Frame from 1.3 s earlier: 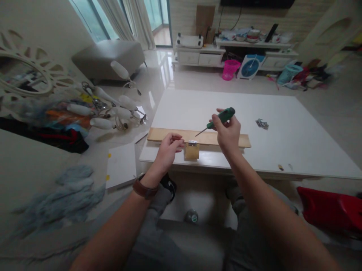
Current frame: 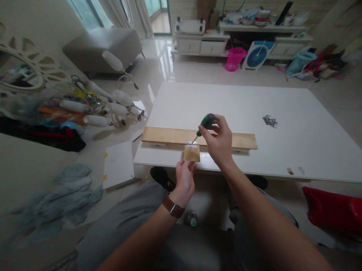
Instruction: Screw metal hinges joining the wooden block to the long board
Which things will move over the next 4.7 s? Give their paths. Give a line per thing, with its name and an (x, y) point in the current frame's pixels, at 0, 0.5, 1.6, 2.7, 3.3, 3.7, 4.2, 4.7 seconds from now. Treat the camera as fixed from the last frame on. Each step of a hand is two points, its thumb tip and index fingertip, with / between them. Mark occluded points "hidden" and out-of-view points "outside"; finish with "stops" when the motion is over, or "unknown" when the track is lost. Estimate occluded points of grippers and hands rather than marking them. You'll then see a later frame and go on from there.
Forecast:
green-handled screwdriver: (204, 126) (203, 126) (207, 128) (208, 130) (206, 128) (205, 127) (207, 133) (204, 127)

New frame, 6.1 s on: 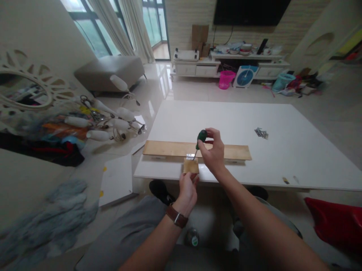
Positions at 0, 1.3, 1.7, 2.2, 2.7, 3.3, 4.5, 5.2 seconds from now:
green-handled screwdriver: (200, 140) (204, 140) (202, 140) (201, 141) (201, 141) (198, 141) (195, 147) (203, 142)
left hand: (193, 172)/(191, 169) (193, 176)/(188, 172) (194, 176)/(186, 169) (195, 175)/(185, 166) (194, 175)/(186, 166) (190, 174)/(181, 169) (200, 155)/(202, 146) (184, 158)/(181, 157)
right hand: (200, 141)/(204, 131) (206, 139)/(205, 131) (204, 139)/(205, 131) (203, 140)/(204, 133) (201, 140)/(204, 134) (200, 140)/(201, 132) (197, 146)/(198, 139) (202, 143)/(204, 136)

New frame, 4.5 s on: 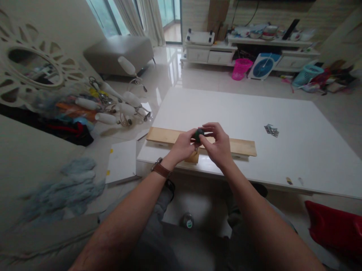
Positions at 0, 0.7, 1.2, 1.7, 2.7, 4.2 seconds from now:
green-handled screwdriver: (199, 135) (207, 132) (207, 132) (205, 134) (205, 130) (204, 133)
left hand: (203, 145)/(205, 136) (186, 147)/(183, 146) (188, 156)/(188, 151) unknown
right hand: (201, 136)/(202, 128) (206, 133)/(209, 125) (205, 134)/(207, 126) (204, 134)/(207, 125) (205, 131)/(207, 120) (205, 137)/(207, 125)

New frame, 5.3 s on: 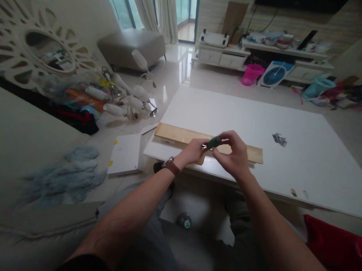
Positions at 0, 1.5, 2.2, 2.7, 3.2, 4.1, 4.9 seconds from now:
green-handled screwdriver: (213, 143) (213, 147) (214, 152) (214, 151) (212, 152) (218, 139) (218, 132)
left hand: (207, 149)/(214, 149) (206, 149)/(207, 152) (206, 151)/(208, 155) (207, 151)/(208, 154) (205, 152)/(205, 155) (199, 155)/(196, 154) (200, 153)/(197, 152)
right hand: (215, 147)/(217, 140) (212, 150)/(218, 138) (215, 156)/(216, 147) (215, 156)/(216, 145) (209, 156)/(217, 144) (218, 139)/(225, 131) (221, 132)/(228, 122)

